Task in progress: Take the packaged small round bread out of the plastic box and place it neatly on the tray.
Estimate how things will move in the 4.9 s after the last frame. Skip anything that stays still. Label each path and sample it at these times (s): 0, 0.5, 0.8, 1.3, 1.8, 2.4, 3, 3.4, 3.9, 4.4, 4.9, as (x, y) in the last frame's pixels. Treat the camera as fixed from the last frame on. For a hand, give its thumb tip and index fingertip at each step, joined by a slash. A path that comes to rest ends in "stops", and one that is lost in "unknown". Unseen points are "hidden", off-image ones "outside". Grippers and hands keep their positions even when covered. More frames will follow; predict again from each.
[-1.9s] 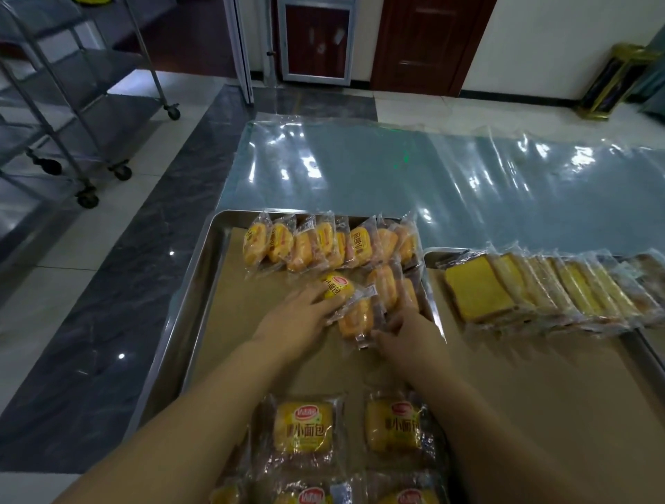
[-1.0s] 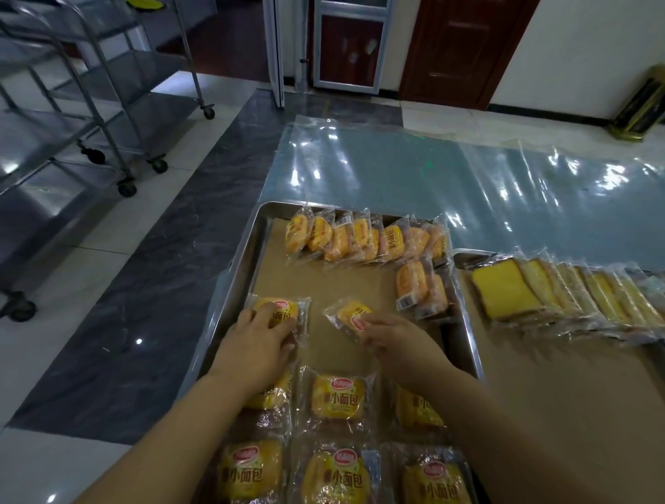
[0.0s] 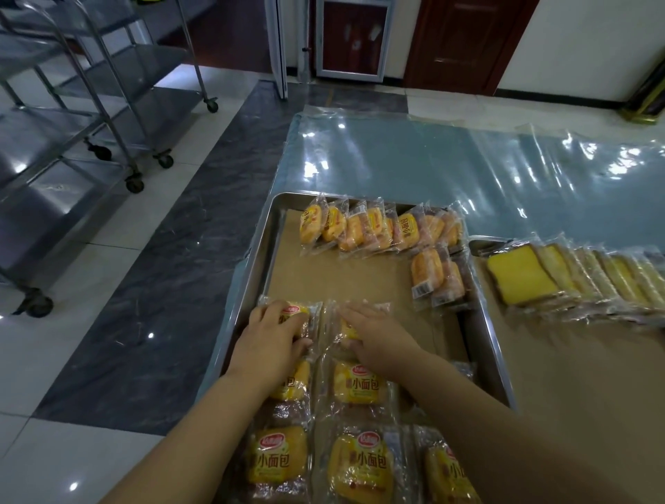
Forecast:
packaged small round bread: (426, 270) (426, 270) (427, 281) (426, 295) (444, 315) (425, 299) (424, 327) (423, 332) stops
packaged small round bread: (451, 282) (451, 282) (451, 282) (451, 282) (451, 282) (450, 279) (473, 268) (452, 286) (436, 281) (432, 275) (420, 279)
left hand: (310, 336)/(307, 311) (364, 311)/(362, 289) (420, 309)/(416, 268) (421, 271)/(430, 281) (432, 295)/(418, 271) (416, 293)/(412, 278) (430, 334)/(418, 304) (430, 261)/(429, 279) (412, 295)/(409, 272) (381, 272)/(382, 260) (323, 231)/(302, 220)
right hand: (343, 336)/(335, 298) (446, 279)/(466, 265) (442, 277)/(444, 288) (462, 283)/(456, 278) (469, 288)/(474, 284) (467, 290)/(481, 293) (495, 263)/(499, 263) (486, 298)/(480, 297) (470, 297)/(471, 274) (467, 265)/(460, 254) (428, 259)/(428, 250)

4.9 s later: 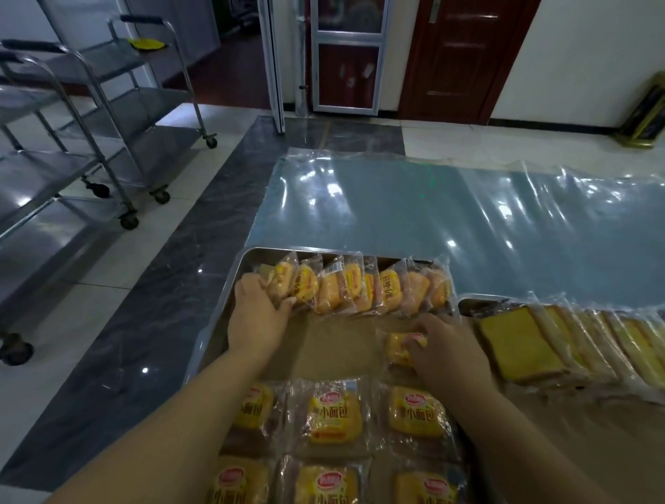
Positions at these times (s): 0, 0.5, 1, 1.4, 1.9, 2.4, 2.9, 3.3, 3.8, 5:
packaged small round bread: (279, 279) (291, 288) (317, 327) (336, 338) (340, 344) stops
packaged small round bread: (304, 284) (304, 284) (304, 284) (304, 284) (297, 285) (280, 319) (273, 356) (268, 359) (262, 363) (262, 363)
packaged small round bread: (329, 291) (329, 291) (329, 291) (329, 291) (329, 291) (329, 291) (317, 291) (316, 291) (269, 297) (276, 298)
left hand: (292, 296)/(268, 285) (268, 301)/(275, 281) (284, 333)/(284, 315) (303, 344)/(300, 327) (316, 305)/(299, 274) (272, 342)/(283, 300) (267, 362)/(279, 337) (271, 334)/(278, 322) (252, 273)/(262, 288) (264, 301)/(245, 283)
right hand: (409, 331)/(409, 318) (345, 299)/(343, 313) (348, 333)/(345, 333) (369, 341)/(369, 342) (372, 329)/(374, 328) (348, 305)/(358, 304) (348, 304)/(365, 291) (333, 302)/(353, 293) (308, 305)/(306, 314) (297, 311)/(312, 296)

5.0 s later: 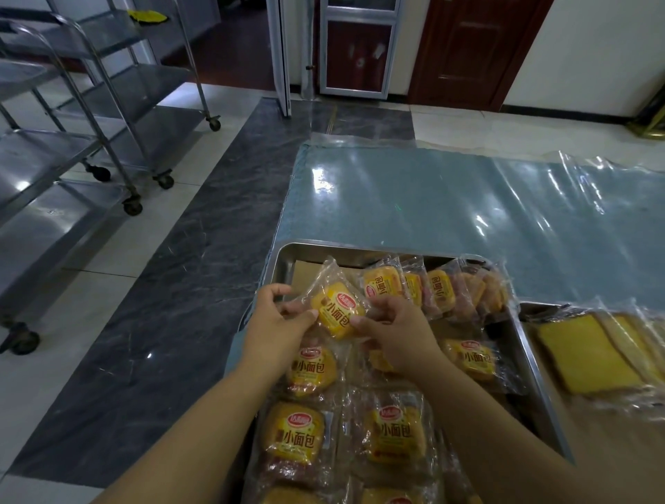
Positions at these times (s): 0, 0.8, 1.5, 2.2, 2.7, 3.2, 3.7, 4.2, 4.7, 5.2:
packaged small round bread: (338, 308) (323, 320) (317, 319) stops
packaged small round bread: (382, 284) (381, 285) (346, 256) (328, 283) (315, 282) stops
packaged small round bread: (412, 289) (412, 289) (412, 289) (412, 289) (388, 289) (388, 294) (393, 317) (409, 323) stops
packaged small round bread: (439, 290) (439, 290) (439, 290) (439, 290) (438, 293) (437, 295) (452, 266) (398, 262) (391, 271) (384, 268)
left hand: (315, 307)/(293, 286) (324, 328)/(325, 302) (332, 266)/(333, 255) (331, 288)/(334, 271) (365, 292)/(356, 276) (365, 291)/(378, 269) (374, 307)/(389, 281) (380, 265)/(388, 246) (376, 272)/(388, 245) (433, 275)/(438, 268)
right hand: (351, 318)/(362, 300) (392, 294)/(408, 276) (363, 280)/(371, 272) (405, 305)/(430, 280) (399, 297)/(408, 284) (453, 300)/(458, 280) (466, 280)/(463, 274) (427, 291)/(432, 283) (481, 286)/(484, 274) (461, 315)/(457, 305)

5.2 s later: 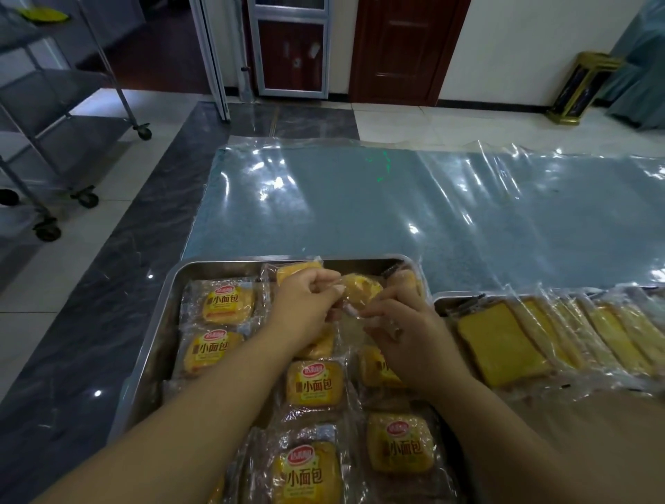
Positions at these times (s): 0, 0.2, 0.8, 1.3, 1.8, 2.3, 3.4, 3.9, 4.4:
packaged small round bread: (297, 273) (297, 273) (297, 273) (297, 273) (297, 273) hidden (305, 278) (311, 298) (312, 292)
packaged small round bread: (359, 290) (367, 293) (414, 329) (474, 294) (459, 288) (379, 326) (376, 337) stops
packaged small round bread: (407, 281) (407, 281) (407, 281) (411, 291) (389, 272) (353, 281) (365, 277) (370, 294) (367, 291)
left hand: (340, 284)/(344, 276) (334, 291)/(349, 280) (389, 326)/(376, 312) (432, 325)/(417, 280) (383, 275)/(380, 266) (323, 272)/(319, 254) (323, 302)/(311, 265) (330, 329)/(317, 287) (332, 320)/(320, 278)
right hand: (369, 324)/(362, 314) (389, 314)/(388, 292) (445, 307)/(445, 307) (510, 283)/(516, 288) (494, 280)/(498, 283) (403, 313)/(408, 307) (371, 280)/(363, 253) (358, 322)/(359, 282) (352, 320)/(354, 280)

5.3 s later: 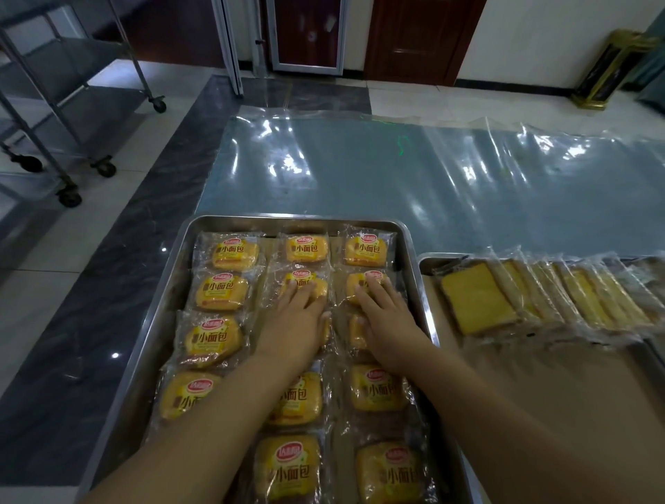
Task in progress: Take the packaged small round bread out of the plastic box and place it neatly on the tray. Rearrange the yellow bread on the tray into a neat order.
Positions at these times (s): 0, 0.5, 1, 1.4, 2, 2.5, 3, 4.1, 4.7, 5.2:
left hand: (327, 307)/(326, 290) (320, 405)/(317, 362) (330, 441)/(314, 378) outside/(311, 468) outside outside (235, 442)/(226, 388) (236, 318)/(238, 281) (389, 403)/(385, 386) (502, 357)/(490, 343)
right hand: (359, 312)/(355, 276) (352, 433)/(359, 367) (356, 446)/(367, 380) outside/(380, 477) outside outside (346, 477)/(341, 438) (272, 369)/(270, 323) (479, 403)/(473, 374) (592, 333)/(584, 321)

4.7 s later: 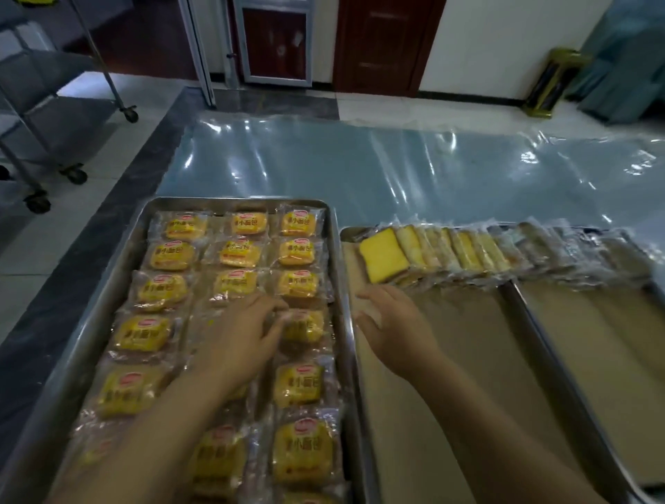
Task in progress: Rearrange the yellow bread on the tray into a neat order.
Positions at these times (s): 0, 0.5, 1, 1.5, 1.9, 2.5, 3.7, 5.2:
packaged yellow bread slice: (383, 256) (383, 256) (375, 268) (393, 279) (417, 342) (413, 409) (402, 472) (402, 472)
packaged yellow bread slice: (412, 248) (412, 248) (412, 248) (421, 240) (480, 283) (498, 393) (521, 448) (521, 448)
packaged yellow bread slice: (428, 248) (428, 248) (428, 248) (428, 248) (428, 248) (428, 248) (428, 248) (415, 341)
packaged yellow bread slice: (444, 248) (444, 248) (444, 248) (444, 248) (444, 248) (444, 248) (444, 248) (491, 281)
left hand: (288, 313)/(289, 305) (384, 286)/(379, 279) (389, 252)/(381, 215) (400, 260)/(384, 241) (424, 321)/(392, 301) (439, 416)/(430, 378) (430, 378)/(422, 361) (407, 335)/(379, 308)
right hand: (356, 312)/(356, 295) (451, 267)/(450, 261) (419, 263)/(427, 259) (448, 252)/(450, 253) (525, 297)/(532, 296) (544, 425)/(520, 399) (508, 343)/(499, 330) (528, 292)/(516, 284)

